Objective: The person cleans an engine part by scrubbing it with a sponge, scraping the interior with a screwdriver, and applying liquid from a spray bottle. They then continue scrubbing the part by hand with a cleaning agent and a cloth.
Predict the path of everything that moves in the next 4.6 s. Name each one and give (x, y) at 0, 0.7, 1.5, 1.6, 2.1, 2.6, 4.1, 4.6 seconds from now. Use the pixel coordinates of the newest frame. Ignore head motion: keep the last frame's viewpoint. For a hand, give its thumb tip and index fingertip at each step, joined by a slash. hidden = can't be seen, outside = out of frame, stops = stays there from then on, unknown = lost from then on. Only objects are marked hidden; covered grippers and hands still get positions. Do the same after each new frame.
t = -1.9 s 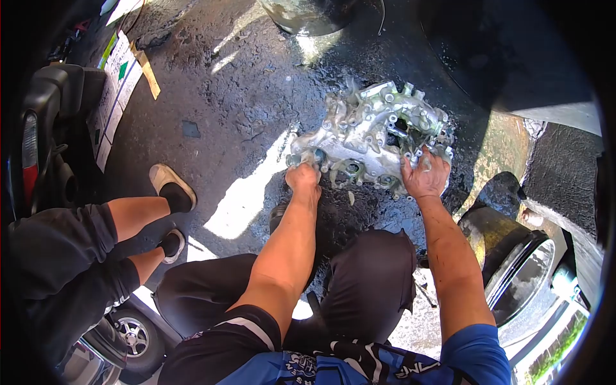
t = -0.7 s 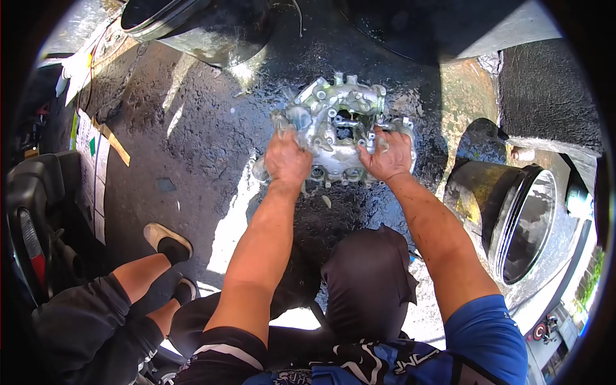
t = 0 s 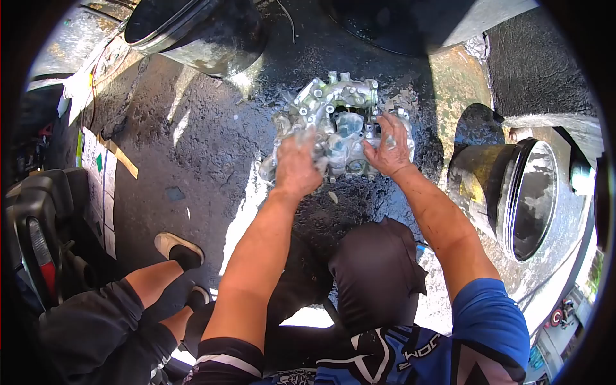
silver aluminium intake manifold: (337, 133) (330, 135) (332, 135) (334, 134) (334, 139) (346, 132) hidden (324, 130)
soapy blue-green sponge: (348, 125) (331, 119) (363, 134) (357, 130) (410, 123) (354, 162) (362, 106) (343, 114)
left hand: (322, 159)/(312, 131) (299, 146)/(284, 137) (296, 139)/(287, 132) (290, 142)/(289, 135) (296, 137)/(281, 120) (325, 152)/(319, 103) unknown
right hand: (364, 145)/(371, 120) (330, 151)/(326, 144) (354, 153)/(354, 130) (335, 160)/(331, 137) (401, 126)/(419, 113) (353, 171)/(352, 158) (369, 124)/(359, 117) (352, 120)/(349, 118)

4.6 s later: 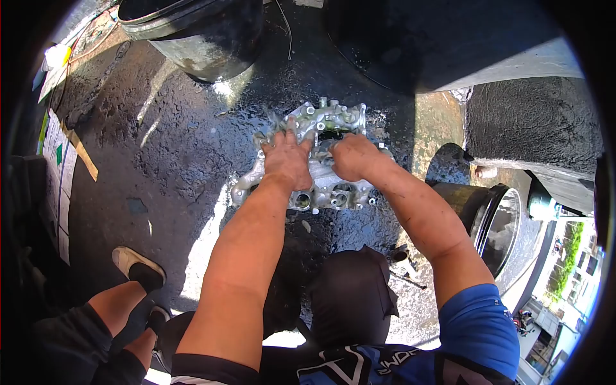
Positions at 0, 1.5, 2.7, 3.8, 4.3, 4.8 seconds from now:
soapy blue-green sponge: (336, 150) (332, 147) (358, 143) (326, 144) stops
right hand: (345, 158)/(340, 154) (361, 156)/(350, 151) (367, 161)/(361, 136) (347, 133)/(342, 127) (351, 132)/(347, 126) (352, 156)/(351, 153)

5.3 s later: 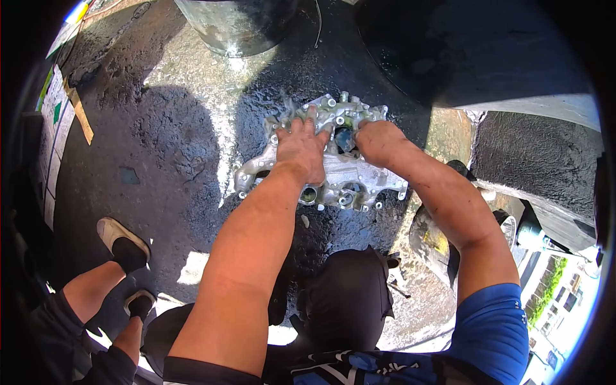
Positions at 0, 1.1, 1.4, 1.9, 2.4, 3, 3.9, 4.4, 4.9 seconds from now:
silver aluminium intake manifold: (327, 158) (333, 158) (332, 159) (340, 156) (345, 164) (345, 165) (345, 165) (340, 163) (345, 180)
soapy blue-green sponge: (345, 140) (345, 140) (348, 143) (354, 148) (405, 152) (406, 173) (379, 117) (377, 113) (407, 149)
left hand: (311, 172)/(326, 126) (313, 171)/(326, 127) (315, 172)/(327, 127) (320, 174)/(326, 131) (317, 186)/(329, 147) (316, 186)/(328, 147) (316, 186)/(329, 148) (316, 187)/(327, 147) (333, 188)/(317, 131)
right hand: (367, 149)/(364, 146) (356, 147)/(363, 149) (348, 146)/(347, 140) (368, 177)/(362, 163) (395, 170)/(391, 164) (405, 189)/(404, 184) (381, 124)/(376, 114) (371, 116)/(369, 109) (390, 147)/(395, 138)

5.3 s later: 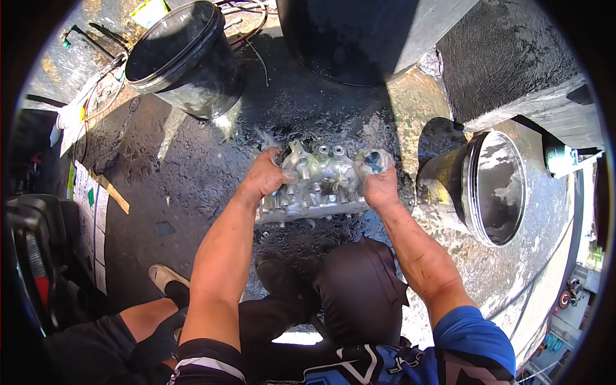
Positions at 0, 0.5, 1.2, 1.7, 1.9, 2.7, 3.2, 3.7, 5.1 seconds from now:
silver aluminium intake manifold: (318, 183) (308, 157) (322, 137) (346, 131) (355, 132) (367, 125) (367, 121) (369, 124) (349, 111)
soapy blue-green sponge: (373, 162) (373, 151) (326, 103) (480, 206) (466, 221) (444, 186) (431, 202) (457, 201) (390, 64)
black bucket with pale, stained interior: (475, 187) (475, 187) (475, 187) (490, 188) (489, 197) (454, 213) stops
left hand: (296, 177)/(280, 152) (295, 165)/(276, 134) (320, 128)/(294, 75) (334, 119)/(322, 77) (358, 117)/(330, 72) (362, 119)/(369, 77) (379, 111)/(365, 79) (385, 114)/(369, 77) (384, 113)/(362, 77)
right hand: (355, 163)/(360, 155) (354, 151)/(359, 142) (333, 94)/(332, 88) (476, 213)/(490, 189) (462, 242)/(463, 229) (437, 196)/(438, 193) (422, 206)/(427, 205) (472, 185)/(456, 184) (407, 80)/(386, 71)

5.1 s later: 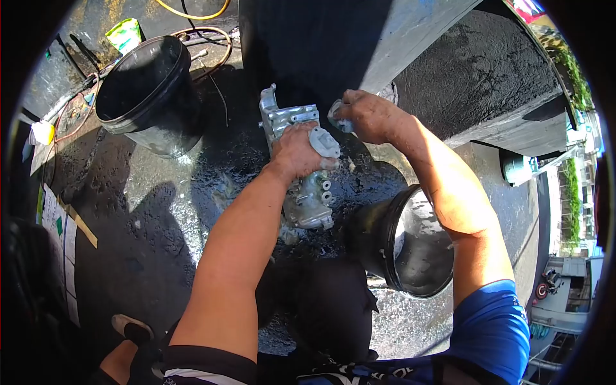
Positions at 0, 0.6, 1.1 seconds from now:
soapy blue-green sponge: (340, 116) (329, 139) (329, 144)
right hand: (355, 131)/(336, 123) (343, 147)/(326, 136) (340, 156)/(329, 147)

